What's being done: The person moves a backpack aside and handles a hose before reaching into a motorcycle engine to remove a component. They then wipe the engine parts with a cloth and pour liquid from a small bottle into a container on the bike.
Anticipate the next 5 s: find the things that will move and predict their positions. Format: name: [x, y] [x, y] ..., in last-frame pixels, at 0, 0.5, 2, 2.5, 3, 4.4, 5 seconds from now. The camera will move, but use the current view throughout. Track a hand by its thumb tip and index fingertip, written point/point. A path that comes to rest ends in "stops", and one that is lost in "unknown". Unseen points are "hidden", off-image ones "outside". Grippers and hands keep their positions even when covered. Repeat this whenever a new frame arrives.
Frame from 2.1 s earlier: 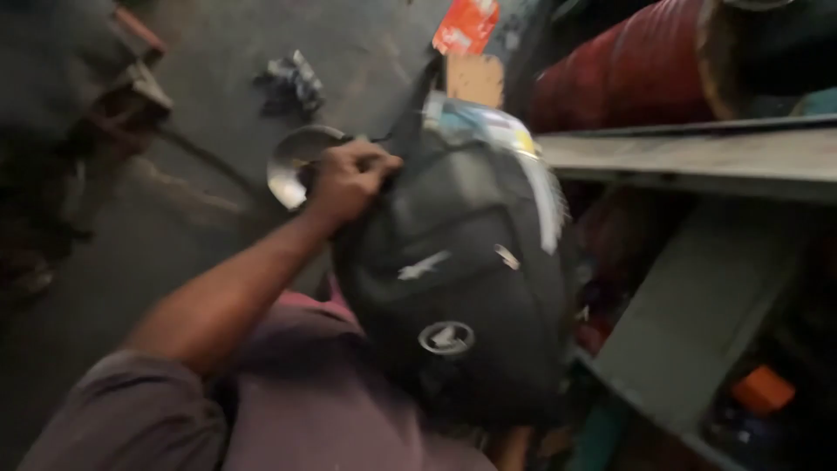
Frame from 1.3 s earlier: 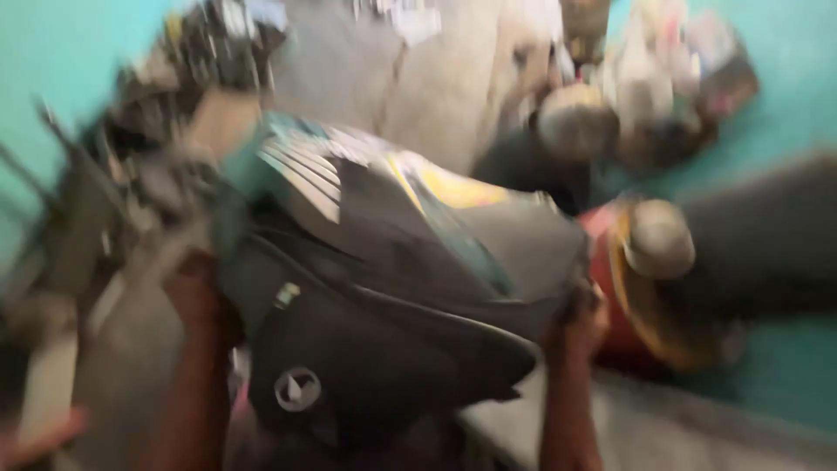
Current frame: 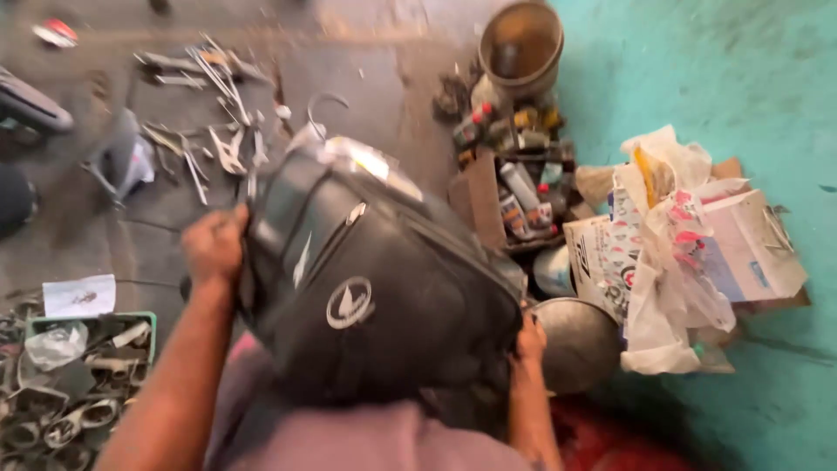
black motorcycle fuel tank with backpack-like cover: [379, 277] [368, 190] [362, 161] [338, 156] stops
dark cloth rag: [190, 285] [234, 95] [212, 130] [252, 343] outside outside outside
left hand: [246, 215]/[243, 233] [311, 74]/[301, 78] [247, 113]/[244, 117] outside outside outside outside
right hand: [530, 309]/[519, 306] [452, 306]/[445, 309] [440, 273]/[435, 282] [329, 298]/[341, 294] [259, 334]/[261, 320] outside/[153, 455] [156, 446]/[156, 433]

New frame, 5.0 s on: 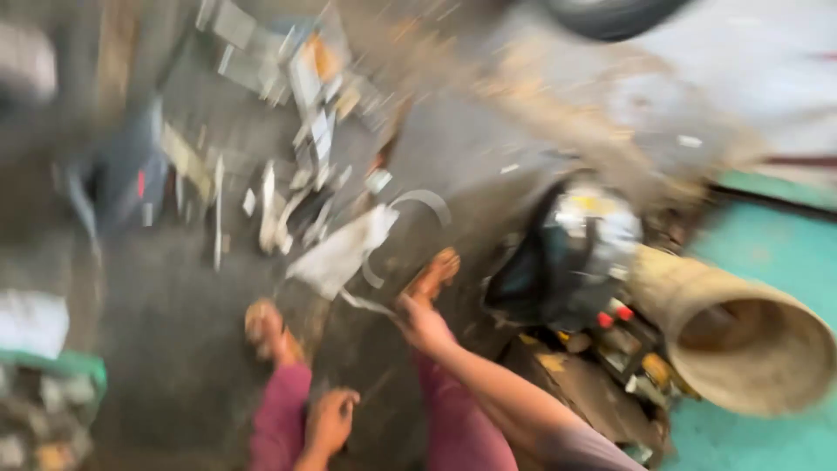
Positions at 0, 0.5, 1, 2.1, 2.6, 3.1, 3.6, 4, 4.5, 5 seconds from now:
short grey hose with bent end: [370, 305] outside outside outside outside outside hidden hidden hidden hidden
dark cloth rag: [483, 420] outside outside outside outside outside outside hidden hidden hidden
left hand: [347, 403]/[353, 392] outside outside outside outside outside outside outside outside outside
right hand: [393, 313]/[395, 302] outside unknown

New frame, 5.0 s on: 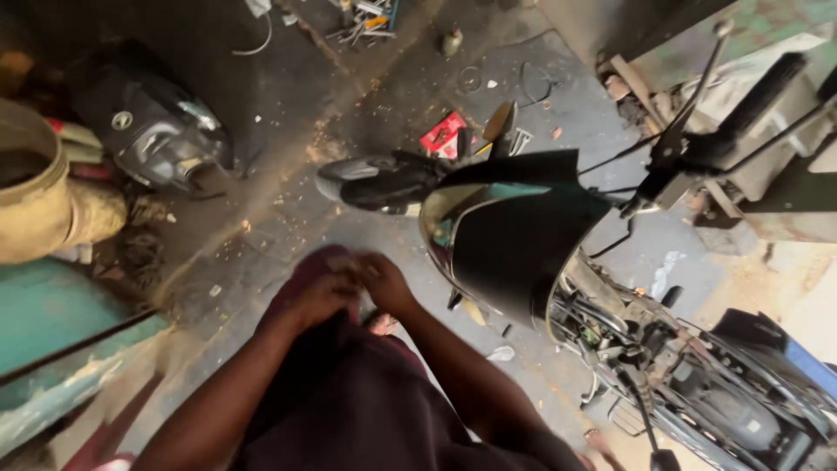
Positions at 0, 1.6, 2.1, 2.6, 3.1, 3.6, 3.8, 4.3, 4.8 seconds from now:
short grey hose with bent end: hidden hidden [331, 336] [344, 367] [466, 340] [483, 345] [483, 348] [480, 348] [467, 350]
dark cloth rag: hidden hidden [315, 283] [385, 316] [433, 339] [446, 346] [449, 346] [441, 349] [447, 315]
small greenish bottle with red tip: [451, 42] hidden [421, 454] [469, 396] [442, 342] [454, 352] stops
right hand: [358, 270]/[358, 264] [397, 169]/[407, 170] [418, 446]/[425, 451] [462, 398]/[468, 405] [447, 339]/[455, 342] [491, 348]/[485, 336] [497, 349]/[495, 341] [503, 347]/[501, 344] [511, 337]/[508, 329]

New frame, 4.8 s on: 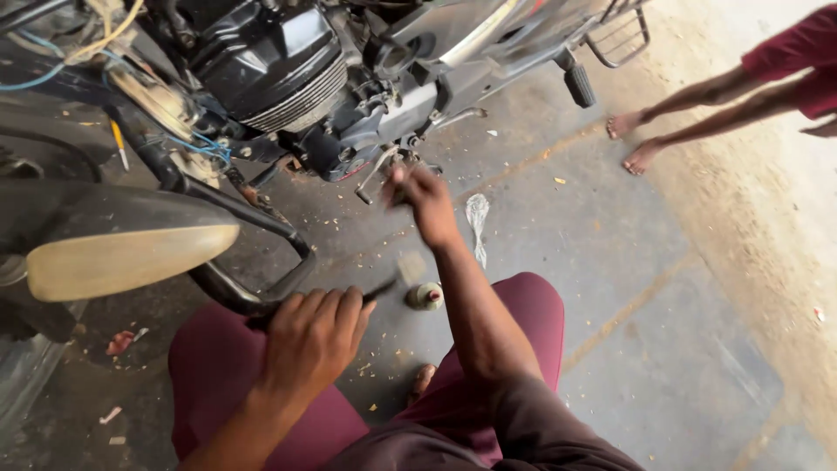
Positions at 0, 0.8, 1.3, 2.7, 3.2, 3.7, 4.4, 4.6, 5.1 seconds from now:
short grey hose with bent end: [382, 288] [363, 252] [323, 232] [282, 180] [267, 196] [273, 209] [265, 221] [263, 224] [272, 229]
dark cloth rag: [264, 318] [309, 322] [312, 308] [296, 308] [289, 314] [298, 326] [306, 324] [307, 324] [312, 332]
left hand: [366, 303]/[349, 296] [333, 270]/[317, 247] [320, 252]/[299, 241] [301, 234]/[285, 223] [290, 243]/[274, 227] [297, 252]/[283, 233] [296, 254]/[278, 234] [294, 257]/[277, 239] [302, 261]/[285, 245]
right hand: [394, 174]/[379, 176] [339, 38]/[371, 14] [321, 21]/outside [399, 95]/[405, 70] [372, 72]/[392, 56] [351, 13]/outside [341, 14]/outside [341, 10]/outside outside

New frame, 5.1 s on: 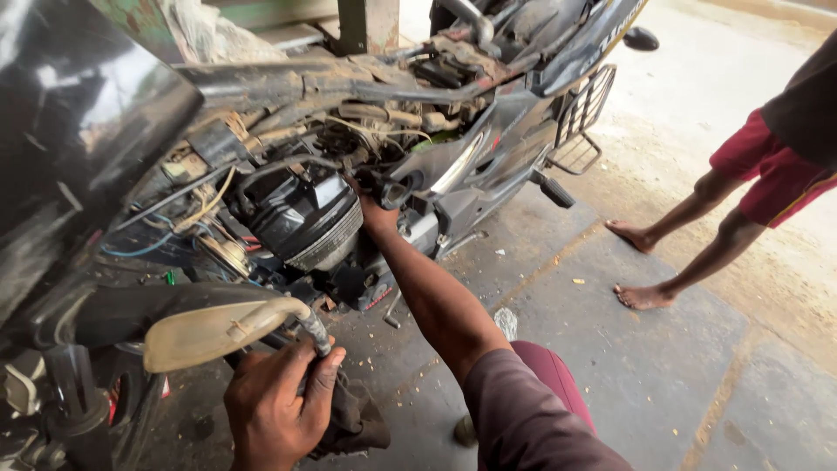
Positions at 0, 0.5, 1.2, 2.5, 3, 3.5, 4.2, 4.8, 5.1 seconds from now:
short grey hose with bent end: [315, 330] [330, 323] [396, 288] [449, 337] hidden hidden hidden hidden hidden
dark cloth rag: [353, 419] [363, 421] [375, 438] [448, 470] [328, 452] [323, 446] [328, 434] stops
left hand: [339, 353]/[325, 343] [348, 350]/[334, 338] [390, 370]/[378, 370] [425, 400]/[412, 375] [336, 359]/[318, 365] [333, 353]/[316, 364] [337, 352]/[320, 364] stops
right hand: [352, 181]/[361, 172] [391, 178]/[372, 164] [426, 252]/[423, 225] [470, 283]/[454, 277] [400, 167]/[405, 181] [397, 163]/[399, 152] [401, 167]/[402, 162] [390, 151]/[390, 144] [403, 158]/[401, 150]

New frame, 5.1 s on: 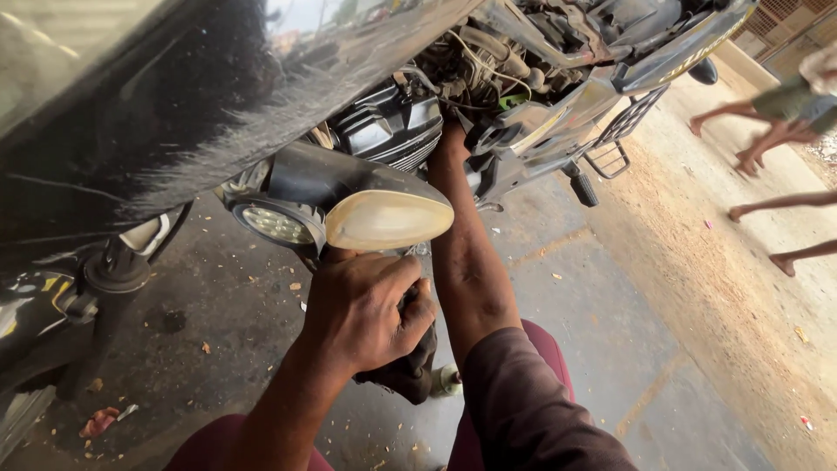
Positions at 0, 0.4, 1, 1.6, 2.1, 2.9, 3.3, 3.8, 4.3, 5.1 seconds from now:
dark cloth rag: [405, 372] [416, 371] [423, 376] [420, 373] [421, 365] [425, 358] [426, 356] [427, 352] [423, 350] [419, 347]
right hand: [468, 106]/[465, 97] [453, 108]/[460, 109] [455, 105]/[459, 104] [458, 107]/[467, 108] [450, 104]/[458, 102] [453, 104]/[457, 106] [449, 103]/[452, 107] [443, 100]/[449, 102] [446, 133]/[450, 123] [449, 116]/[443, 101]

